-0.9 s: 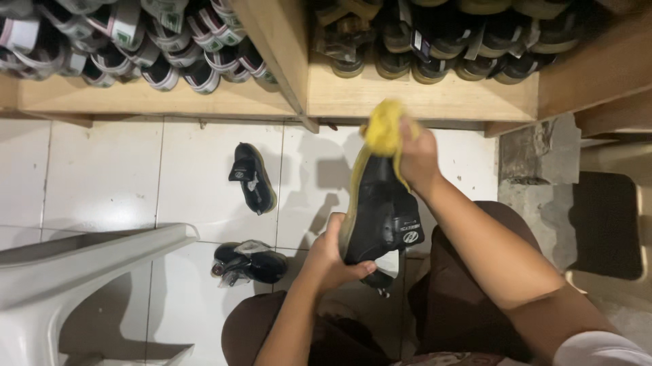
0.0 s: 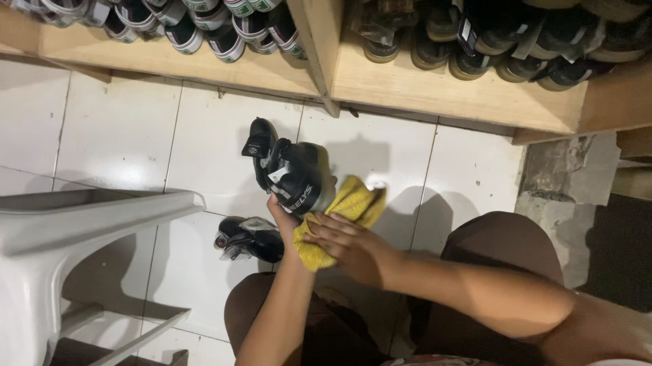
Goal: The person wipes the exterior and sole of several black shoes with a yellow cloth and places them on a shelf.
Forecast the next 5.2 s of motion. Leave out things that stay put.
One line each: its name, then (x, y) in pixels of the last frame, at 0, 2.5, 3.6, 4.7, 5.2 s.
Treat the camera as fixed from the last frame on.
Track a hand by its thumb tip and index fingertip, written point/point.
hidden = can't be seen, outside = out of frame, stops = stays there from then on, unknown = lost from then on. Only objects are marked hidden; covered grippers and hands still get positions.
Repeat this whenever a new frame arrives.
yellow cloth: (336, 219) outside outside (357, 240) (370, 198)
black gum-soled shoe: (298, 179) outside hidden hidden hidden
right hand: (327, 257)/(311, 241) outside outside/(646, 93) (373, 259)/(352, 241) (371, 200)/(366, 178)

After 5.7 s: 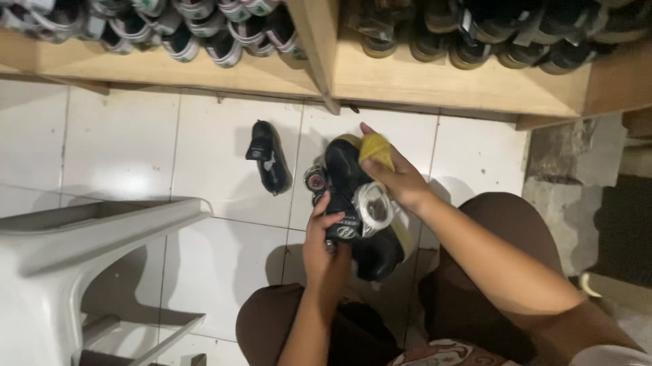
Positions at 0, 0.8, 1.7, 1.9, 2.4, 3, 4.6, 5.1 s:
yellow cloth: (375, 151) (386, 162) (387, 154) (408, 128) (464, 102) (350, 168) (372, 229) (382, 251)
black shoe with plastic packet: (362, 208) (350, 205) (364, 196) (376, 196) (368, 200) (378, 206) (325, 210) (278, 201)
left hand: (340, 236)/(342, 230) (325, 195)/(339, 176) (383, 243)/(323, 196) (371, 245)/(324, 193) (353, 208)/(352, 208) (354, 210)/(347, 212) (324, 227)/(357, 249) (274, 229)/(309, 207)
right hand: (353, 166)/(361, 139) (374, 185)/(364, 150) (380, 175)/(370, 147) (386, 139)/(390, 124) (459, 104)/(470, 89) (349, 187)/(342, 140) (342, 206)/(352, 169) (402, 283)/(392, 272)

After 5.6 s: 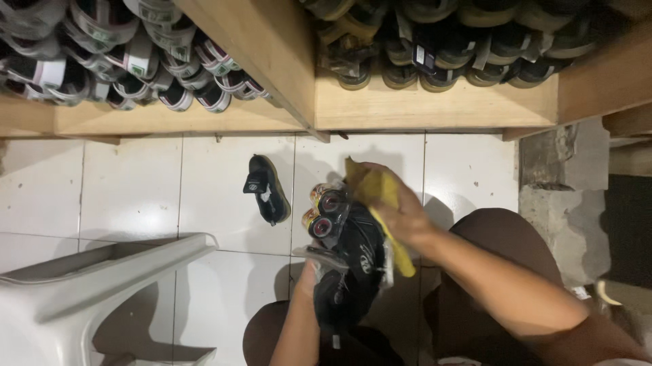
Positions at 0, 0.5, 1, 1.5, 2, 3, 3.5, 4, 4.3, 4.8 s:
yellow cloth: (379, 198) (382, 164) (356, 243) (473, 185) (547, 17) (361, 164) (372, 195) (369, 230) (364, 225) (332, 197)
black shoe with plastic packet: (351, 254) (372, 233) (293, 217) (391, 162) outside outside hidden hidden hidden hidden
black gum-soled shoe: (266, 189) (266, 189) (266, 189) (266, 189) (266, 189) (266, 189) (266, 189) (266, 189) (266, 188) (329, 192)
left hand: (316, 261)/(341, 241) (336, 254)/(348, 253) (288, 243)/(304, 220) (248, 152)/(221, 129) (263, 47)/(232, 62) (257, 38)/(217, 47) (242, 137)/(204, 138) (290, 213)/(269, 207) (288, 212)/(276, 213) (349, 227)/(348, 234)
right hand: (372, 213)/(371, 171) (387, 180)/(388, 172) (367, 287)/(341, 252) (454, 233)/(443, 208) (466, 84)/(504, 20) (354, 174)/(351, 168) (378, 218)/(374, 195) (380, 254)/(359, 229) (372, 247)/(362, 223) (327, 216)/(336, 193)

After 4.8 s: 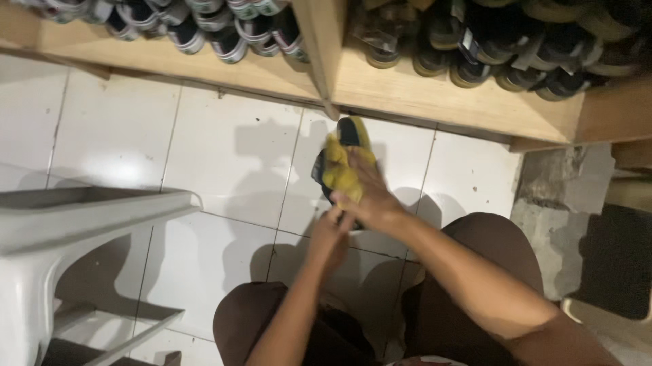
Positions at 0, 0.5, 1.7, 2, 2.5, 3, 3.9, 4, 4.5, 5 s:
yellow cloth: (341, 175) (375, 184) (451, 333) (546, 320) outside hidden hidden hidden hidden hidden
black gum-soled shoe: (343, 168) (358, 178) (414, 331) hidden hidden hidden hidden hidden hidden hidden
left hand: (355, 206)/(350, 215) (370, 230)/(364, 238) outside outside unknown
right hand: (335, 193)/(344, 171) (366, 211)/(365, 174) (442, 349)/(441, 309) (536, 314)/(520, 249) outside unknown

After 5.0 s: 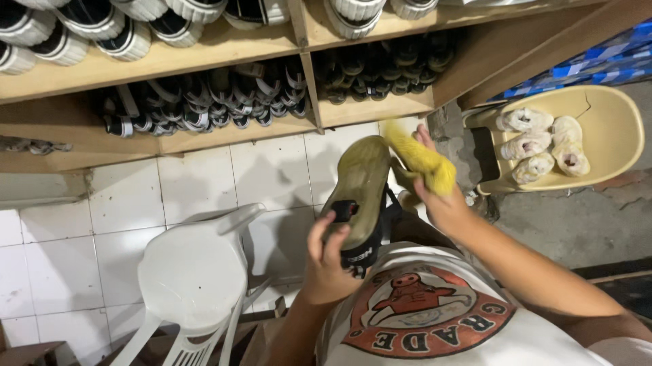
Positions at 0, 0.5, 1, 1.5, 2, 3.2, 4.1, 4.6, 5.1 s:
yellow cloth: (423, 163) (430, 143) (409, 161) (356, 223) (414, 208) (417, 94) (461, 55) (423, 44) (428, 39)
black gum-soled shoe: (359, 201) (352, 204) (349, 174) (330, 173) (389, 182) (391, 94) (423, 57) (406, 33) (406, 36)
left hand: (380, 256)/(347, 232) (345, 243)/(303, 219) (323, 216)/(330, 201) (333, 207)/(354, 209) (403, 208)/(391, 230) (414, 222)/(407, 220) (385, 205)/(383, 205) (386, 209)/(384, 207) (391, 219)/(389, 218)
right hand: (412, 189)/(423, 143) (436, 148)/(431, 138) (405, 163)/(378, 164) (354, 233)/(351, 229) (392, 219)/(390, 226) (403, 104)/(401, 98) (442, 62)/(446, 54) (427, 34)/(431, 29) (414, 42)/(428, 32)

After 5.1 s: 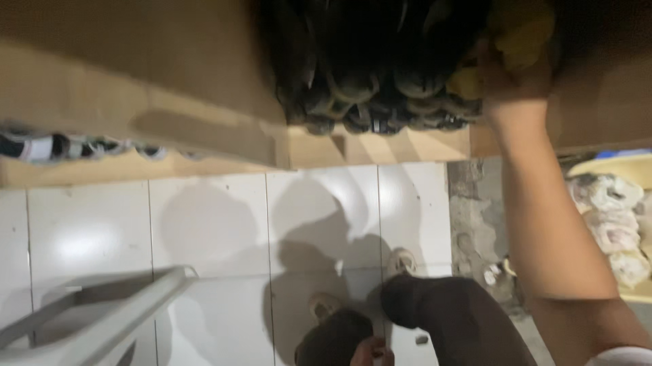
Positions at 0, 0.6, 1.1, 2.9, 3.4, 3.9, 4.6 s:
yellow cloth: (514, 41) (499, 77) (447, 112) (508, 273) (416, 300) (188, 235) (180, 280)
black gum-soled shoe: (464, 30) (497, 44) (531, 58) hidden hidden hidden hidden
white plastic chair: (76, 330) (76, 330) (76, 330) hidden hidden hidden (201, 316)
left hand: (390, 349)/(385, 342) outside/(392, 365) outside unknown
right hand: (481, 45)/(515, 27) (503, 125)/(511, 95) (462, 167)/(452, 117) (490, 280)/(495, 240) (374, 291)/(370, 264) (205, 254)/(190, 232) (197, 285)/(184, 273)

